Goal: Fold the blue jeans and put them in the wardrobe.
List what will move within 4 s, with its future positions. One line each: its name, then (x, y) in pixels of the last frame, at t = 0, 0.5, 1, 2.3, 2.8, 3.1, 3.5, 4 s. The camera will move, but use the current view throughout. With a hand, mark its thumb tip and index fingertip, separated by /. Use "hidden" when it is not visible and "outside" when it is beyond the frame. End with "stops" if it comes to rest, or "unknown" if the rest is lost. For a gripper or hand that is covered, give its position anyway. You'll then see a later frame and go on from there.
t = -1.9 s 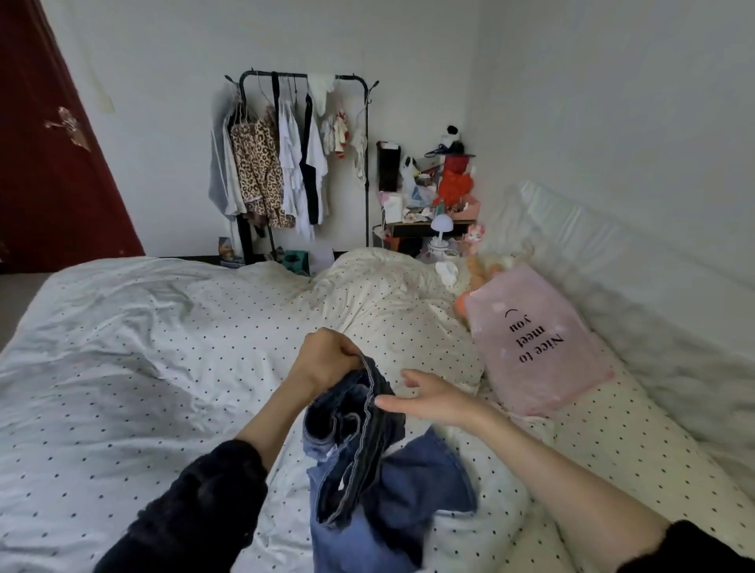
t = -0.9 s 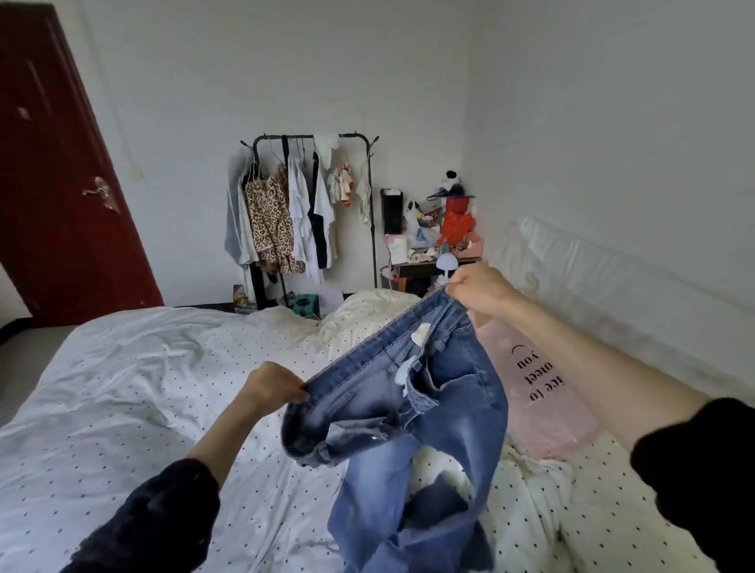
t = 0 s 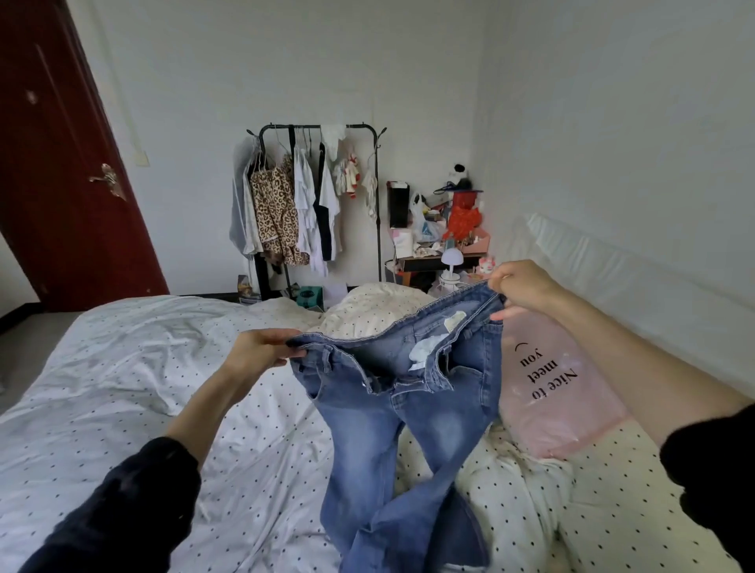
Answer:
blue jeans: (407, 419) (395, 448) (401, 225) (356, 500) (359, 516) (378, 510) (379, 484) (408, 366)
left hand: (296, 355)/(302, 338) (290, 350)/(298, 348) (256, 54)/(256, 49) (248, 395)/(255, 408) (275, 428)/(275, 435) (348, 404)/(351, 408) (380, 361)/(380, 361) (342, 275)/(315, 231)
right hand: (492, 284)/(484, 291) (495, 369)/(474, 353) (531, 47)/(543, 49) (429, 391)/(433, 384) (395, 419)/(395, 417) (378, 395)/(385, 404) (379, 400)/(385, 359) (420, 253)/(413, 210)

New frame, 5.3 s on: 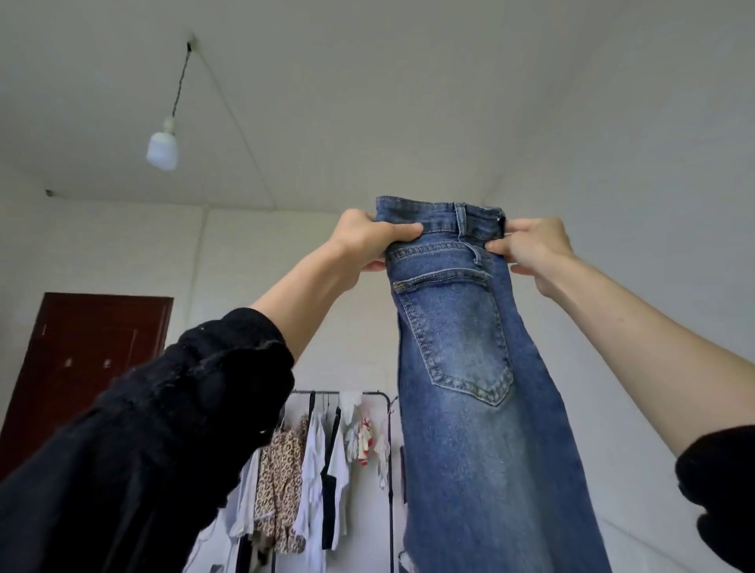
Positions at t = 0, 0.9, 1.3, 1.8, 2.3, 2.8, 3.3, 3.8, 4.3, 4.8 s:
blue jeans: (484, 408) outside hidden hidden hidden hidden hidden hidden hidden hidden
left hand: (426, 228)/(414, 230) outside outside outside outside unknown
right hand: (483, 247)/(482, 228) outside outside unknown

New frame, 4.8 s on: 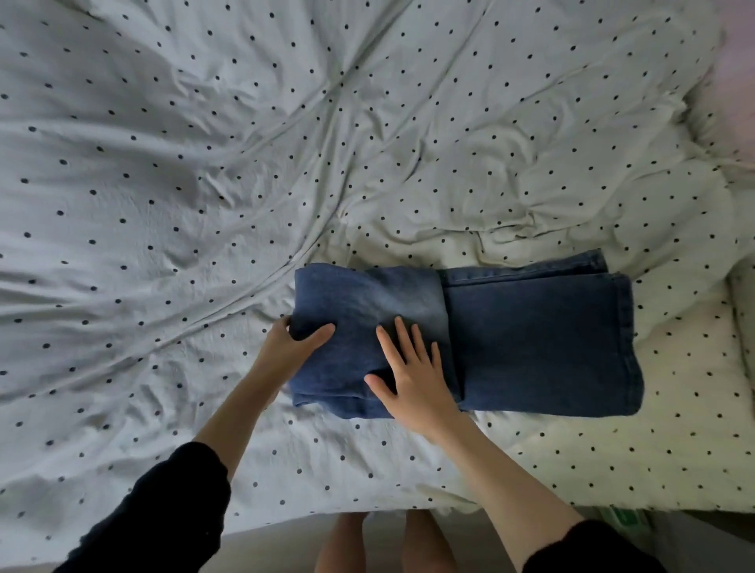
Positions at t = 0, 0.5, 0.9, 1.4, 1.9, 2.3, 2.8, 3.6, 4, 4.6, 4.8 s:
blue jeans: (460, 343) (634, 337) (626, 323) (629, 340) (594, 340) (565, 310) (576, 299) hidden hidden hidden hidden
left hand: (335, 325)/(313, 321) (543, 286)/(496, 254) (576, 357)/(550, 298) (544, 415)/(550, 343) (513, 463)/(530, 373) (499, 355)/(527, 312) (521, 330)/(543, 289) outside unknown
right hand: (368, 374)/(380, 324) (605, 292)/(571, 284) (634, 337)/(649, 302) (634, 369)/(653, 355) (588, 455)/(585, 369) (585, 357)/(568, 309) (589, 329)/(573, 288) (241, 315)/(127, 271) unknown

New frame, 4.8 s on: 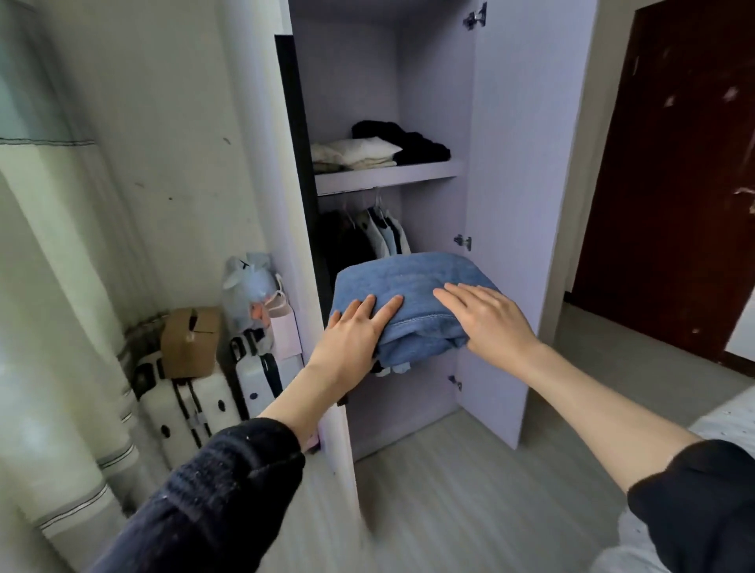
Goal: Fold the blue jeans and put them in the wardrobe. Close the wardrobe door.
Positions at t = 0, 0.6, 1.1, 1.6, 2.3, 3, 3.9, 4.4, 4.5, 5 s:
blue jeans: (413, 305) (436, 230) (436, 171) (410, 111) (417, 139) stops
wardrobe door with long black handle: (295, 248) (295, 248) (295, 248) (295, 248) (295, 248) (295, 248) (295, 248) (295, 248) (295, 248) (271, 218)
left hand: (372, 340)/(395, 284) (409, 247)/(422, 221) (416, 186)/(426, 162) (394, 126)/(402, 102) (411, 147)/(408, 133) (409, 138)/(404, 134) (410, 215)/(407, 208) (360, 222)/(361, 197) (347, 219)/(336, 190) (348, 217)/(331, 193)
right hand: (487, 350)/(455, 306) (460, 240)/(448, 217) (459, 176)/(447, 159) (428, 117)/(420, 99) (422, 129)/(417, 129) (420, 142)/(419, 134) (434, 223)/(425, 218) (380, 253)/(364, 240) (373, 253)/(357, 237) (378, 240)/(365, 218)

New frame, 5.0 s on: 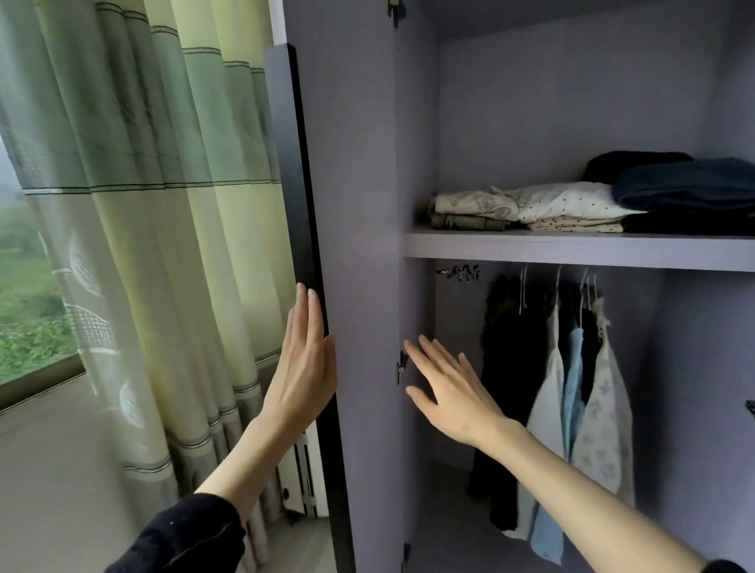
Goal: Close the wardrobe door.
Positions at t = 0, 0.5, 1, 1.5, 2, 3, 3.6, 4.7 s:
wardrobe door with long black handle: (348, 284) (459, 259) (490, 235) (474, 225) (498, 251) stops
plain wardrobe door: outside outside outside outside outside outside outside (718, 239)
left hand: (328, 334)/(309, 290) (507, 323)/(514, 272) (534, 299)/(545, 258) (536, 295)/(543, 268) (537, 306)/(547, 275) outside (736, 396)/(678, 309) (588, 284)/(558, 238)
right hand: (408, 382)/(406, 334) (562, 327)/(577, 279) (572, 328)/(580, 286) (565, 302)/(577, 267) (588, 327)/(589, 293) outside outside (613, 283)/(615, 250)

